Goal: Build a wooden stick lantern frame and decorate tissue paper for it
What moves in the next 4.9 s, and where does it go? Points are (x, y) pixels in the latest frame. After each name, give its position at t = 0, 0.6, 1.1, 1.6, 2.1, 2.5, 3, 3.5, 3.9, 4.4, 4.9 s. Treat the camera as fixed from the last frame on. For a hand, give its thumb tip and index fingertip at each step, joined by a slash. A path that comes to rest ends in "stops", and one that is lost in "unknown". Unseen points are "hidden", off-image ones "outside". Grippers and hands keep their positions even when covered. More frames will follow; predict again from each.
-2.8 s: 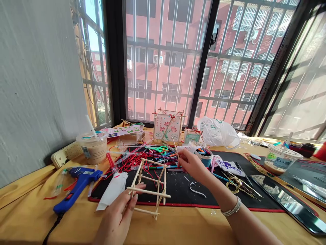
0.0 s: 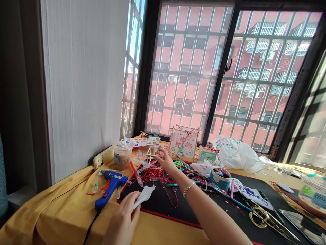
wooden stick lantern frame: (152, 157) (159, 157) stops
white textured tissue sheet: (144, 195) (195, 186) (196, 177) (195, 176) (196, 169) (204, 180) (191, 186) (188, 184) (186, 189) (198, 193) (196, 180)
white tissue piece: hidden hidden hidden hidden hidden (166, 151) (163, 159) stops
left hand: (138, 202)/(141, 194) (189, 173)/(189, 176) (200, 179)/(198, 183) (194, 176)/(193, 182) (185, 160)/(181, 168) (171, 150)/(166, 144) (196, 175)/(191, 176) (192, 175)/(185, 176) (189, 181)/(183, 177) (197, 188)/(193, 188) (195, 175)/(193, 181)
right hand: (157, 156)/(159, 151) (193, 181)/(193, 183) (198, 182)/(196, 182) (200, 179)/(198, 179) (207, 171)/(206, 174) (207, 171)/(205, 172) (201, 178)/(199, 180) (199, 183)/(200, 186) (200, 190)/(198, 190) (198, 184)/(198, 187) (202, 183)/(200, 180)

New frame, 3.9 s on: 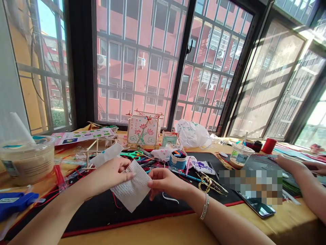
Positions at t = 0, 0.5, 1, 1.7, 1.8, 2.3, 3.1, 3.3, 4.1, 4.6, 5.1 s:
white textured tissue sheet: (132, 187) (149, 187) (146, 173) (146, 175) (147, 174) (149, 176) (150, 185) (149, 184) (153, 188) (149, 190) (145, 196)
left hand: (138, 176)/(133, 173) (149, 181)/(145, 182) (144, 167)/(143, 175) (144, 171)/(144, 176) (145, 171)/(145, 175) (150, 174)/(150, 178) (154, 171)/(155, 177) (154, 170)/(155, 178) (153, 171)/(157, 176) (151, 171)/(154, 177) (146, 175)/(153, 178)
right hand: (147, 184)/(149, 183) (150, 176)/(149, 180) (152, 174)/(151, 172) (150, 175)/(149, 174) (150, 174)/(149, 174) (154, 172)/(151, 172) (156, 168)/(152, 168) (156, 168)/(152, 170) (155, 171)/(152, 172) (155, 170)/(152, 174) (151, 169)/(149, 176)

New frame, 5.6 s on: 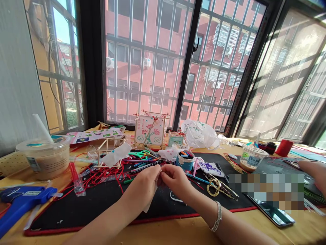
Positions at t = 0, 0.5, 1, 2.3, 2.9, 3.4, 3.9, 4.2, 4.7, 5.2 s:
white textured tissue sheet: (149, 202) (160, 169) (160, 171) (159, 175) hidden hidden hidden hidden hidden hidden
left hand: (156, 174)/(157, 184) (157, 172)/(161, 157) (156, 173)/(157, 175) (152, 175)/(155, 183) (159, 172)/(158, 184) (159, 171)/(158, 182) (159, 174)/(158, 180) (157, 177)/(157, 183) (162, 175)/(159, 187) (161, 181)/(159, 189)
right hand: (160, 175)/(159, 180) (162, 171)/(160, 176) (163, 173)/(162, 179) (163, 176)/(163, 182) (161, 174)/(160, 180) (161, 173)/(158, 178) (163, 173)/(165, 182) (163, 175)/(167, 182) (164, 174)/(169, 184) (164, 178)/(167, 187)

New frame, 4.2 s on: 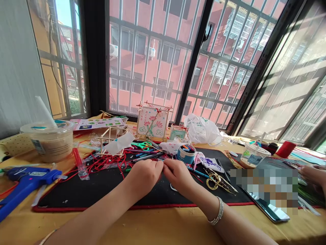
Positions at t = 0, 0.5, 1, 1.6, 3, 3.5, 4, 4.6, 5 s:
white textured tissue sheet: hidden hidden hidden hidden (162, 165) (157, 166) (157, 174) (156, 181) (155, 183)
left hand: (159, 167)/(158, 174) (163, 166)/(160, 177) (163, 171)/(160, 179) (163, 168)/(160, 178) (160, 157)/(158, 166) (157, 151)/(155, 152) (157, 153)/(156, 157) (161, 158)/(158, 164) (160, 159)/(155, 169)
right hand: (164, 166)/(169, 173) (166, 165)/(170, 175) (166, 169)/(168, 177) (165, 165)/(171, 176) (170, 149)/(168, 158) (165, 155)/(166, 160) (162, 159)/(168, 168) (160, 163)/(163, 171) (157, 165)/(162, 173)

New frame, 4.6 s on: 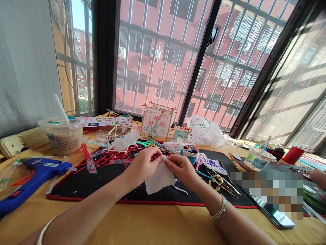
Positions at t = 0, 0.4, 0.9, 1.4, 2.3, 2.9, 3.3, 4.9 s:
white textured tissue sheet: (159, 178) (158, 180) (164, 179) (166, 198) stops
pink marker pen: hidden hidden hidden hidden (219, 136) (198, 150) (204, 151) (199, 164)
left hand: (164, 156)/(162, 162) (163, 157)/(159, 166) (162, 150)/(153, 161) (156, 152)/(152, 161) (173, 191)/(173, 170) (166, 174)/(176, 160) (167, 173)/(178, 159) (147, 156)/(150, 159)
right hand: (163, 160)/(166, 168) (161, 162)/(165, 171) (165, 160)/(168, 168) (195, 167)/(195, 172) (223, 131)/(219, 136) (209, 144)/(202, 148) (215, 144)/(208, 150) (202, 152)/(203, 161)

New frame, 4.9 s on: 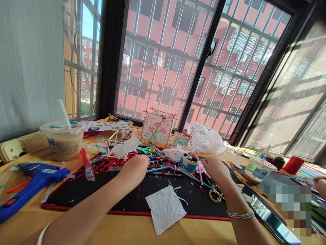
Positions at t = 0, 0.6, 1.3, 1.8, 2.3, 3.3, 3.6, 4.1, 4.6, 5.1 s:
purple marker pen: hidden hidden hidden (163, 156) (174, 149) (196, 173) (198, 174) (196, 173) (196, 169) (192, 177)
left hand: (147, 163)/(150, 166) (145, 160)/(144, 156) (151, 158)/(159, 158) (144, 149)/(153, 143) (150, 152)/(154, 153) (170, 178)/(168, 184) (173, 180)/(171, 190) (168, 177)/(165, 179) (147, 166)/(144, 164) (142, 165)/(140, 162)
right hand: (202, 160)/(204, 169) (195, 154)/(194, 162) (174, 165)/(168, 166) (173, 166)/(171, 168) (174, 161)/(172, 165) (172, 171)/(173, 179) (175, 175)/(173, 181) (172, 167)/(172, 177) (176, 162)/(175, 169) (174, 167)/(173, 165)

